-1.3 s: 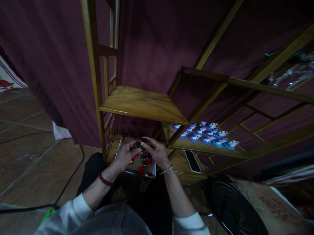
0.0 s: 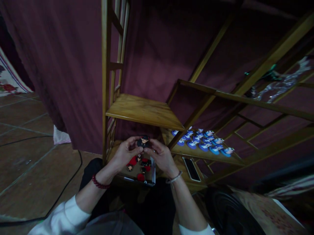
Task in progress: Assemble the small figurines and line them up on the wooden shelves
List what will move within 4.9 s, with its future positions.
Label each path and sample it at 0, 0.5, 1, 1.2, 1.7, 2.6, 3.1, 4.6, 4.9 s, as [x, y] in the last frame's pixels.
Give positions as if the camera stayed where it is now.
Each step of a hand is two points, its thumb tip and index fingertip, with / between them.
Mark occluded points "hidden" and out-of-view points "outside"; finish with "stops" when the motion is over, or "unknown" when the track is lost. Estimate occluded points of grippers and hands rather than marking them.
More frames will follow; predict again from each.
small figurine on a black base: [144, 142] [146, 133] [147, 117] [146, 115] [141, 108] [137, 104] [135, 102] [129, 96] [129, 96]
left hand: [145, 148]/[144, 139] [146, 141]/[146, 130] [146, 126]/[146, 118] [144, 123]/[145, 115] [138, 114]/[139, 111] [137, 113]/[135, 112] [137, 112]/[133, 112] [133, 104]/[130, 105] [132, 104]/[130, 103]
right hand: [145, 149]/[144, 139] [146, 142]/[146, 130] [146, 127]/[147, 115] [145, 124]/[145, 113] [140, 116]/[140, 108] [138, 110]/[140, 104] [135, 108]/[138, 103] [130, 101]/[132, 94] [130, 101]/[132, 94]

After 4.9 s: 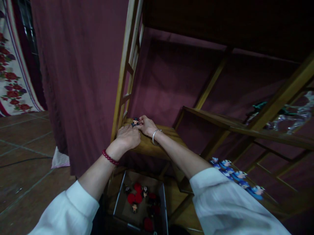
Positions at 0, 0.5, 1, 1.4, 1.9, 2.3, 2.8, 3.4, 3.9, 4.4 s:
left hand: [139, 134]/[136, 130] [138, 133]/[135, 130] [138, 132]/[135, 130] [137, 131]/[135, 130] [139, 134]/[136, 133] [145, 137]/[143, 139] [151, 163]/[152, 161] [147, 187]/[147, 188] [138, 210]/[139, 210] [131, 216]/[133, 213]
right hand: [136, 128]/[138, 121] [136, 127]/[138, 122] [136, 126]/[138, 122] [135, 126]/[138, 122] [138, 130]/[141, 123] [145, 134]/[147, 128] [155, 160]/[149, 156] [151, 185]/[146, 182] [144, 207]/[139, 204] [144, 220]/[141, 217]

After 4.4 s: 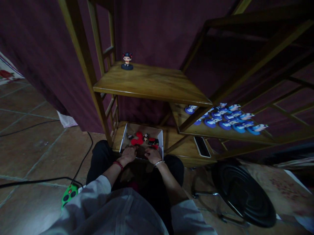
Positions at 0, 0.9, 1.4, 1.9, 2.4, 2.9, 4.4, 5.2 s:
small black-haired figurine: hidden [137, 147] [137, 147] [137, 146] [140, 145] [143, 144] [147, 149] [149, 150]
left hand: [136, 152]/[137, 150] [136, 150]/[137, 145] [136, 149]/[138, 146] [137, 147]/[137, 145] [140, 146]/[141, 141] [141, 147]/[142, 142] unknown
right hand: [146, 154]/[144, 152] [148, 157]/[147, 152] [146, 152]/[145, 151] [146, 150]/[143, 148] [143, 146]/[142, 141] [144, 144]/[144, 139] [146, 148]/[146, 145] [147, 151]/[147, 148]

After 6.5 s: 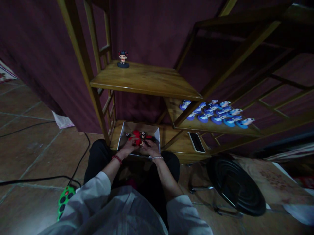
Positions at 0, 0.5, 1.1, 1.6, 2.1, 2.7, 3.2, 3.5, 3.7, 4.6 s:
small black-haired figurine: [143, 144] [145, 139] [146, 136] [146, 136] [145, 137] [143, 140] stops
left hand: [139, 147]/[140, 140] [141, 145]/[141, 136] [141, 143]/[142, 133] [141, 143]/[142, 133] [141, 142]/[141, 132] [141, 144]/[143, 136] [142, 146]/[143, 137] [143, 146]/[144, 136] [143, 146]/[145, 136] [141, 145]/[142, 133]
right hand: [142, 143]/[143, 141] [144, 140]/[144, 137] [145, 138]/[146, 134] [144, 139]/[146, 134] [144, 139]/[146, 134] [143, 141]/[143, 136] [143, 142]/[143, 137] [145, 142]/[144, 137] [146, 143]/[145, 137] [143, 142]/[143, 136]

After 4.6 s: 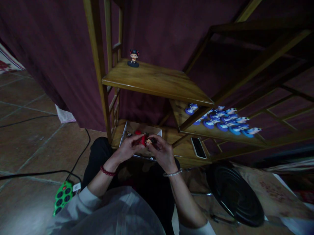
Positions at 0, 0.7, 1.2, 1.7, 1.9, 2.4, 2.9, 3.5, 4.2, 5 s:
small black-haired figurine: [149, 142] [147, 141] [148, 141] [147, 140] [148, 140] [147, 139] [147, 139] [148, 140] [148, 141] [151, 135]
right hand: [148, 143]/[148, 137] [146, 143]/[146, 137] [146, 143]/[146, 137] [146, 142]/[146, 137] [147, 142]/[146, 136] [147, 142]/[146, 133] [147, 142]/[146, 133] [146, 144]/[146, 135] [147, 143]/[146, 135] [150, 139]/[151, 127]

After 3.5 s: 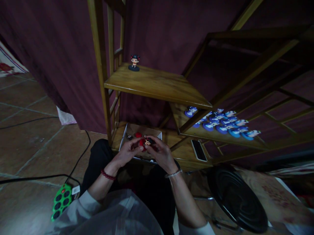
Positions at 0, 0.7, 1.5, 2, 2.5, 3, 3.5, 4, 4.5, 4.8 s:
small black-haired figurine: [148, 142] [148, 143] [151, 137] [150, 137] [149, 135] [150, 120] [153, 98] [152, 69] [146, 63] [147, 66]
round red figurine base: [142, 142] [142, 143] [145, 138] [144, 139] [143, 136] [143, 124] [147, 103] [144, 76] stops
left hand: [145, 148]/[147, 138] [146, 148]/[148, 138] [149, 145]/[148, 133] [148, 144]/[147, 133] [146, 141]/[147, 130] [147, 130]/[147, 116] [151, 108]/[149, 97] [144, 82]/[146, 71] [142, 75]/[142, 73] [145, 76]/[144, 73]
right hand: [147, 146]/[146, 137] [147, 145]/[146, 137] [150, 141]/[151, 130] [148, 145]/[151, 129] [147, 143]/[150, 127] [148, 132]/[151, 112] [151, 112]/[155, 89] [147, 82]/[150, 60] [142, 77]/[144, 55] [146, 77]/[146, 57]

